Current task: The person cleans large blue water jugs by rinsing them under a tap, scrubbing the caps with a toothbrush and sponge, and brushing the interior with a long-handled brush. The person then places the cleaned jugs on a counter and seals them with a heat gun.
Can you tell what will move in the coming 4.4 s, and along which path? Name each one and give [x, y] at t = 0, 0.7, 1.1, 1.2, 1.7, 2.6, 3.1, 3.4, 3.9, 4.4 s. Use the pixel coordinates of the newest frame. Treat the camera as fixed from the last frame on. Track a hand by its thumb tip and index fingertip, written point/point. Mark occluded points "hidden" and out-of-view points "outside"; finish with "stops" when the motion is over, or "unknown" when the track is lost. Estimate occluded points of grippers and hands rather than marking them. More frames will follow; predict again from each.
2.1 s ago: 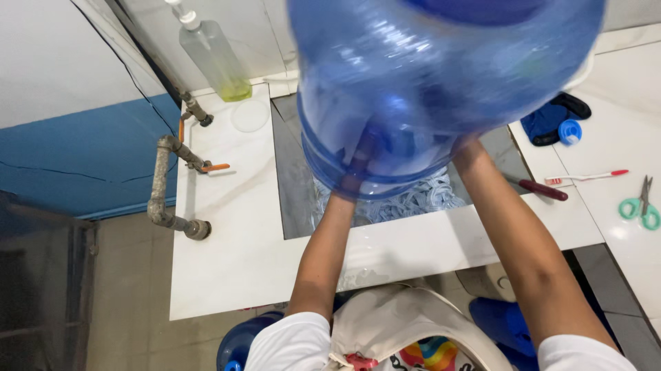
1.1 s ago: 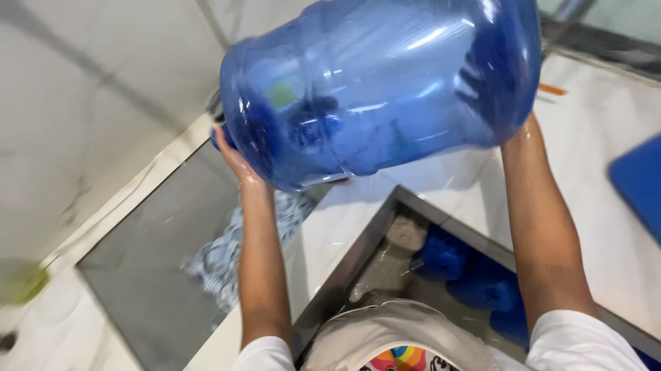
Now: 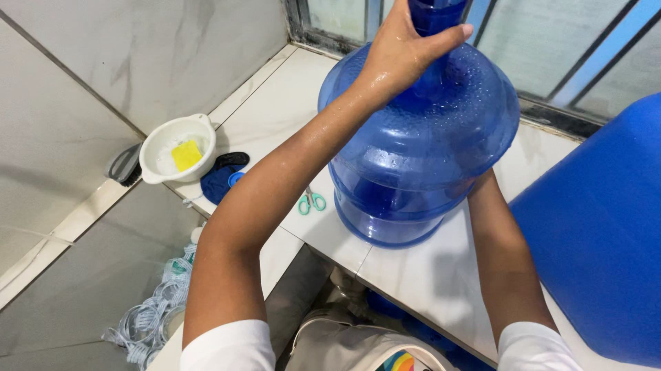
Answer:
large translucent blue round water jug: [411, 139] [422, 147] [415, 165] [410, 173] [271, 236] stops
small blue jug cap: [236, 179] [236, 179] [238, 184] [238, 184] [249, 187] [150, 219] [87, 240] [77, 242] [106, 240] [168, 223]
red and white toothbrush: [270, 205] [270, 205] [270, 205] [270, 205] [270, 205] [270, 205] [270, 205] [270, 205] [270, 205] [257, 198]
left hand: [467, 32]/[448, 10] [337, 41]/[353, 40] [238, 165]/[238, 159] [232, 174]/[234, 163] [250, 185]/[249, 186] [78, 230]/[86, 233] [95, 233]/[102, 229] [76, 226]/[93, 221] [86, 220]/[103, 219] [150, 212]/[170, 209]
right hand: [475, 98]/[451, 93] [481, 111]/[458, 105] [479, 170]/[455, 152] [484, 173]/[463, 159] [319, 242]/[319, 233] [51, 237]/[68, 219] [68, 249]/[67, 238] [62, 244]/[63, 233] [131, 226]/[126, 215] [275, 206]/[270, 199]

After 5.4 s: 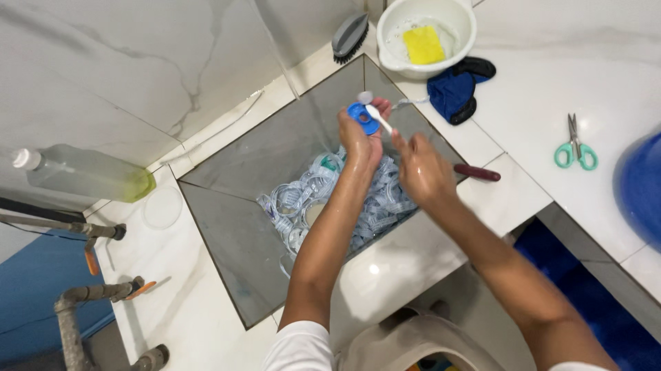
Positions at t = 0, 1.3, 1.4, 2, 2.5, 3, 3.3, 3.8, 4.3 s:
small blue jug cap: [364, 117] [357, 120] [359, 122] [347, 125] [348, 115] [358, 123] [369, 123] [359, 118] [345, 98]
red and white toothbrush: [390, 129] [385, 143] [388, 135] [382, 127] [368, 147] [391, 106] [392, 97] [377, 86] [508, 100]
left hand: [344, 107]/[366, 98] [352, 101]/[370, 113] [352, 102]/[369, 115] [341, 103]/[367, 110] [328, 101]/[352, 99] [334, 105]/[363, 103] [350, 104]/[380, 105] [370, 114]/[370, 107] [345, 77]/[343, 79]
right hand: [404, 165]/[390, 137] [408, 160]/[387, 141] [411, 151]/[389, 135] [408, 153]/[383, 131] [390, 169]/[371, 146] [379, 142]/[384, 123] [371, 129]/[375, 125] [370, 118]/[366, 117] [500, 105]/[509, 83]

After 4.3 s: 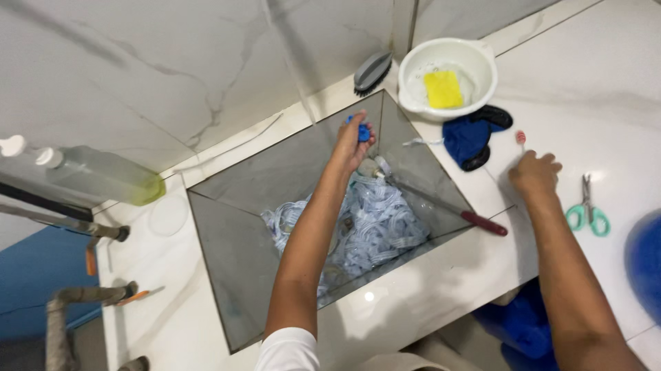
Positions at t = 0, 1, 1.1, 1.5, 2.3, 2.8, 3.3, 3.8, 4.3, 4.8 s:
small blue jug cap: [362, 131] [363, 113] [363, 116] [363, 128] [329, 137] [309, 146] [308, 146] [320, 126] [323, 130] [324, 136]
red and white toothbrush: [524, 155] [529, 167] stops
yellow sponge: [443, 90] [379, 111] [373, 105] [376, 103] [395, 70] [446, 84] stops
left hand: [364, 111]/[362, 112] [356, 105]/[370, 98] [356, 108]/[368, 100] [346, 108]/[363, 100] [317, 112]/[331, 121] [296, 126]/[312, 125] [298, 126]/[307, 130] [318, 120]/[315, 111] [326, 126]/[322, 122] [320, 117]/[330, 122]
right hand: [515, 156]/[526, 135] [377, 109]/[372, 103] [377, 109]/[373, 102] [382, 117]/[375, 107] [400, 85]/[396, 79] [306, 137]/[308, 132] [305, 132]/[310, 127] [316, 117]/[310, 115] [318, 112]/[314, 111] [324, 129]/[322, 126]

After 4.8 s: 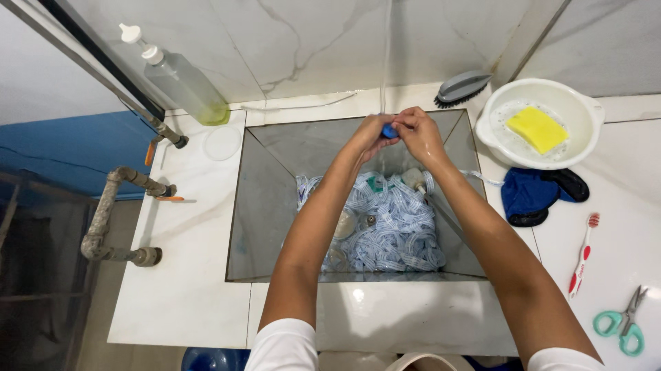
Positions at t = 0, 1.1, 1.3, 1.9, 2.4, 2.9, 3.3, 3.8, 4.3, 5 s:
small blue jug cap: [389, 131] [391, 120] [384, 122] hidden hidden [376, 123] [466, 205] outside hidden hidden
blue round water jug with cap: hidden hidden hidden hidden hidden hidden hidden outside outside [276, 370]
left hand: [394, 111]/[401, 120] [387, 122]/[393, 105] [381, 118]/[382, 109] [375, 106]/[384, 111] [375, 99]/[392, 104] [387, 102]/[404, 104] [480, 209]/[468, 200] outside [324, 327]/[325, 321] [287, 368]/[286, 352]
right hand: [393, 124]/[391, 120] [383, 121]/[383, 123] [379, 124]/[376, 123] [368, 120]/[371, 119] [366, 114]/[371, 113] [378, 108]/[376, 103] [465, 234]/[478, 208] outside [380, 329]/[381, 308] [272, 312]/[279, 290]

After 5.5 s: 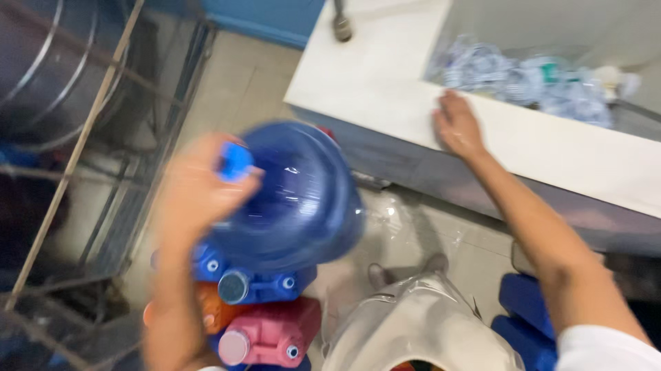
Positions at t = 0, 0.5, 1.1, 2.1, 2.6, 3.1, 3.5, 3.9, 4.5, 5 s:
blue round water jug with cap: [284, 196] outside outside [646, 4] outside outside outside outside outside outside
left hand: [256, 177]/[235, 150] outside outside outside outside outside outside outside outside outside
right hand: [436, 113]/[441, 99] outside outside outside outside outside outside outside outside outside

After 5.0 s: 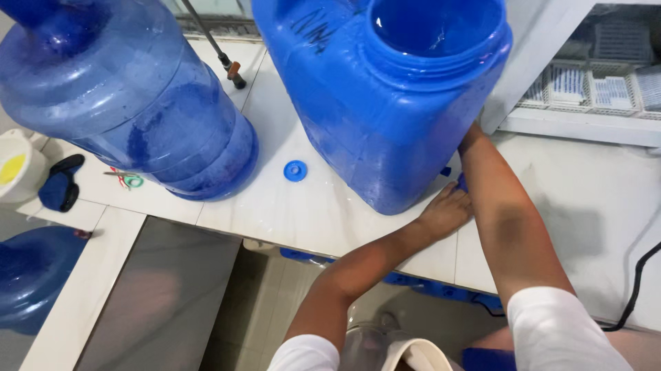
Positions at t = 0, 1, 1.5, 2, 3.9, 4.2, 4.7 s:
wide purple lid with white rim seal: [463, 181] [401, 6] [408, 35] [412, 7] [431, 15] [422, 18] [418, 20]
left hand: [465, 218]/[477, 206] outside [366, 25]/outside unknown

